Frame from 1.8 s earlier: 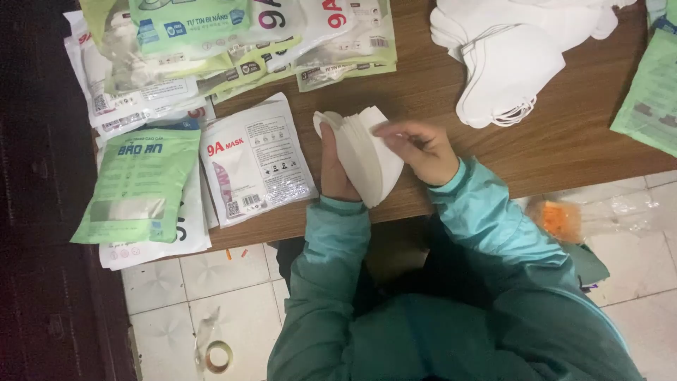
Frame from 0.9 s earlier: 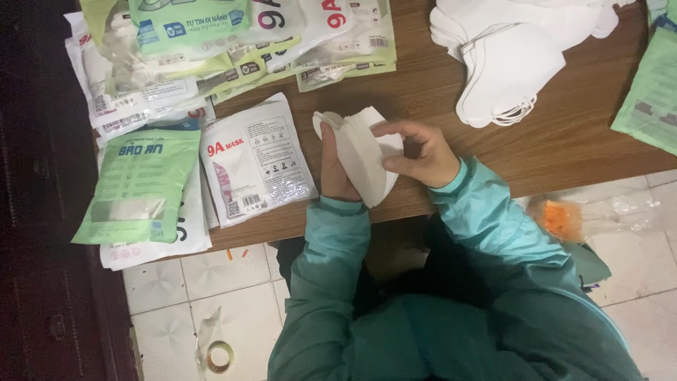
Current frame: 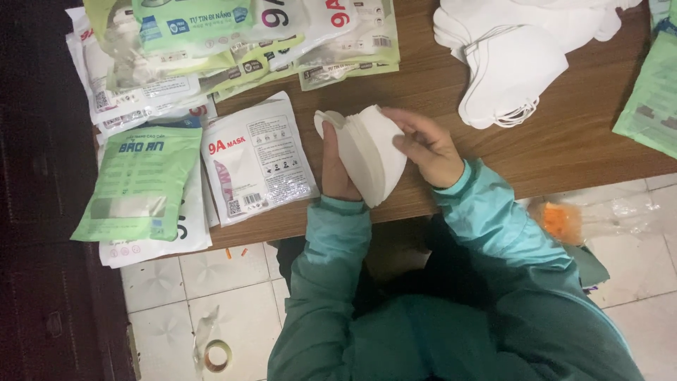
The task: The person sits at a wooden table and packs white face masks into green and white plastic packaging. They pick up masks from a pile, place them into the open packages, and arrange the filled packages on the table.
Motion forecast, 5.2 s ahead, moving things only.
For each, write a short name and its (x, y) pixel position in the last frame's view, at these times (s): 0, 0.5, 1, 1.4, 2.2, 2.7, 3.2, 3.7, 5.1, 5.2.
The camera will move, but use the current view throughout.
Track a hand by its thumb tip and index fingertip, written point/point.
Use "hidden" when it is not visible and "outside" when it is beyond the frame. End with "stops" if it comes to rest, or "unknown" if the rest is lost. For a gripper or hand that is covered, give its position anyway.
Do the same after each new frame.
right hand: (396, 135)/(385, 112) (386, 163)/(382, 131) (387, 159)/(382, 126) (387, 162)/(383, 128) (384, 166)/(381, 136) (388, 150)/(382, 122) (394, 144)/(384, 132) (385, 144)/(383, 138) (382, 168)/(378, 132) (383, 167)/(379, 131)

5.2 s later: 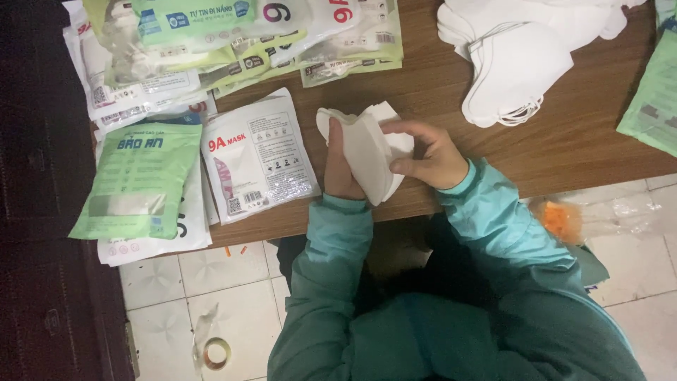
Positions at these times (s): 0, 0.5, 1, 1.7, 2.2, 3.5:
stack of white face masks: (369, 150) (369, 150) (369, 151) (369, 150) (375, 152) (174, 198)
green Bao An mask pouch: (654, 99) (654, 99) (654, 99) (654, 99) (654, 99) outside
left hand: (332, 112)/(368, 113) (331, 112)/(371, 113) (331, 112)/(371, 111) (333, 110)/(370, 110) (378, 130)/(339, 122) (196, 219)/(208, 175)
right hand: (386, 166)/(381, 130) (384, 165)/(380, 131) (384, 161)/(381, 130) (393, 157)/(386, 133) (391, 157)/(386, 122) (617, 95)/(661, 64)

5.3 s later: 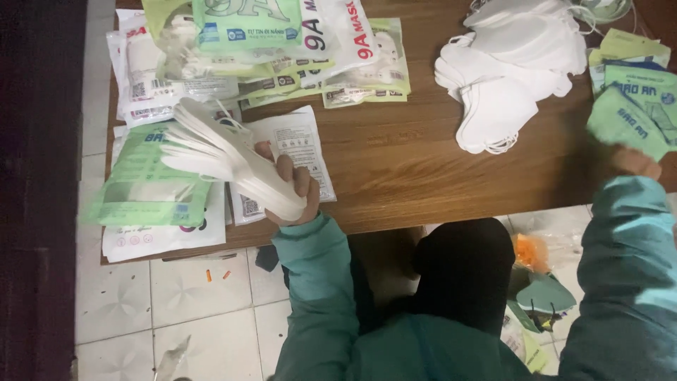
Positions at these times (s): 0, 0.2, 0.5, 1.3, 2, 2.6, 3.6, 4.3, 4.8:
stack of white face masks: (231, 159) (238, 156) (246, 151) (434, 153) (494, 148) (488, 147) (437, 206) (449, 211) (468, 195)
green Bao An mask pouch: (628, 125) (562, 148) (413, 147) (367, 152) (384, 154) (379, 159) (392, 169) (386, 171) (379, 165)
left hand: (259, 196)/(253, 143) (264, 192)/(257, 138) (271, 179)/(271, 141) (425, 174)/(382, 132) (426, 178)/(408, 144) (413, 182)/(414, 159) (420, 169)/(414, 160) (417, 200)/(416, 183) (408, 179)/(407, 167)
right hand: (630, 144)/(653, 113) (551, 146)/(578, 106) (412, 152)/(422, 115) (445, 161)/(449, 142) (494, 160)/(507, 141) (491, 158)/(504, 137) (445, 201)/(438, 188) (455, 203)/(449, 191) (482, 193)/(474, 175)

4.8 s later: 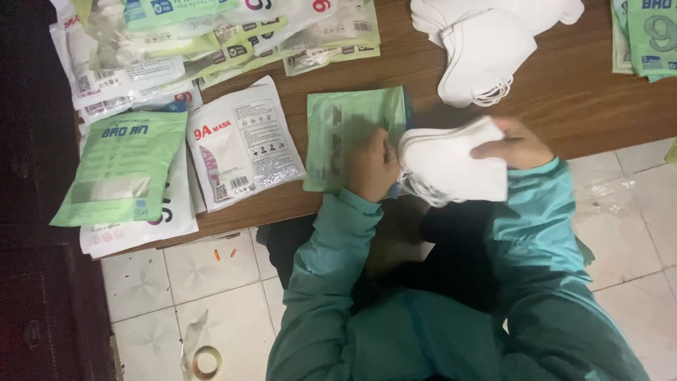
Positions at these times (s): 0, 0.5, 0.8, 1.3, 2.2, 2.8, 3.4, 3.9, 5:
stack of white face masks: (453, 162) (436, 178) (436, 166) (431, 145) (426, 132) (432, 140) hidden hidden hidden
green Bao An mask pouch: (354, 138) (372, 127) (372, 107) (357, 122) (357, 102) (370, 113) (386, 114) (413, 188) (236, 149)
left hand: (387, 149)/(386, 137) (394, 150)/(393, 148) (386, 142)/(384, 149) (385, 138)/(384, 144) (384, 138)/(384, 122) (402, 148)/(404, 126) (435, 176)/(435, 139) (398, 169)/(385, 138) (352, 143)/(336, 120)
right hand: (467, 158)/(459, 139) (438, 169)/(430, 154) (440, 160)/(431, 137) (447, 140)/(450, 127) (441, 124)/(447, 105) (432, 128)/(438, 108) (418, 144)/(420, 125) (457, 132)/(460, 132) (347, 97)/(345, 82)

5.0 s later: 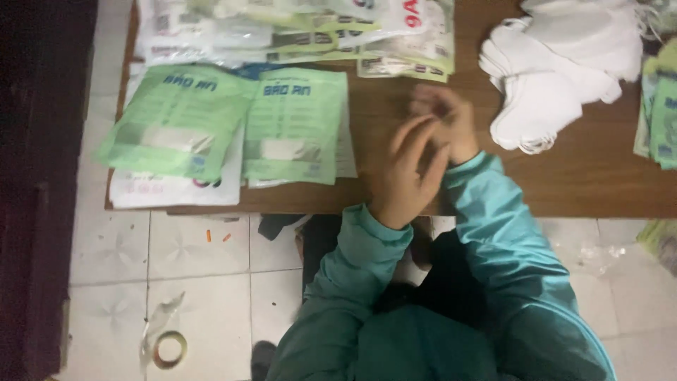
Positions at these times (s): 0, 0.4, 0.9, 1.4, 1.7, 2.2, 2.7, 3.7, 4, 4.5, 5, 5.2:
small pile of white face masks: hidden (526, 83) (564, 65) outside stops
white face mask: hidden hidden hidden (485, 112) (475, 124) (448, 95) (459, 91) (444, 109) hidden hidden hidden hidden
white face mask: hidden hidden hidden hidden hidden (483, 107) (488, 92) (502, 121) (463, 118) (454, 115) (439, 98) (439, 98)
left hand: (445, 146)/(437, 120) (450, 122)/(448, 108) (455, 113)/(451, 105) (460, 97)/(458, 92) (464, 90)/(455, 87) (429, 83)/(425, 79) (440, 70)/(441, 67) (432, 92)/(432, 92) (434, 93)/(439, 95) (434, 93)/(434, 93) (422, 81)/(423, 76) (421, 82)/(421, 74)
right hand: (416, 104)/(417, 90) (504, 87)/(548, 56) (502, 101)/(531, 89) (517, 102)/(525, 94) (499, 100)/(503, 96) (485, 108)/(512, 95) (491, 100)/(520, 80) (523, 86)/(531, 78) (486, 91)/(488, 85) (487, 87)/(489, 84) (509, 104)/(521, 89) (510, 104)/(517, 95)

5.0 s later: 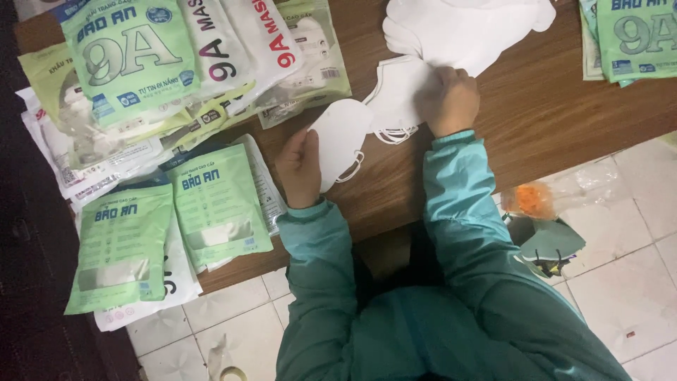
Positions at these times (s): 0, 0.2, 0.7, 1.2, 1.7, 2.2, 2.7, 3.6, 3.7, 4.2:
white face mask: (402, 93) (403, 93) (391, 130) (362, 144) (343, 142) (343, 142) (333, 144) hidden hidden hidden
white face mask: hidden hidden hidden hidden (399, 92) (399, 92) (378, 137) (340, 137) (341, 137) (333, 139)
left hand: (312, 134)/(314, 124) (312, 134)/(312, 123) (316, 136)/(318, 130) (328, 136)/(332, 129) (315, 136)/(320, 132) (317, 136)/(320, 129) (314, 136)/(317, 128) (315, 134)/(313, 123) (313, 133)/(313, 123) (303, 132)/(306, 125)
right hand: (429, 93)/(436, 71) (430, 92)/(435, 78) (398, 104)/(405, 94) (370, 120)/(376, 114) (408, 88)/(428, 73) (428, 90)/(433, 77) (389, 101)/(396, 95) (420, 86)/(433, 75) (408, 95)/(433, 69) (420, 88)/(427, 78)

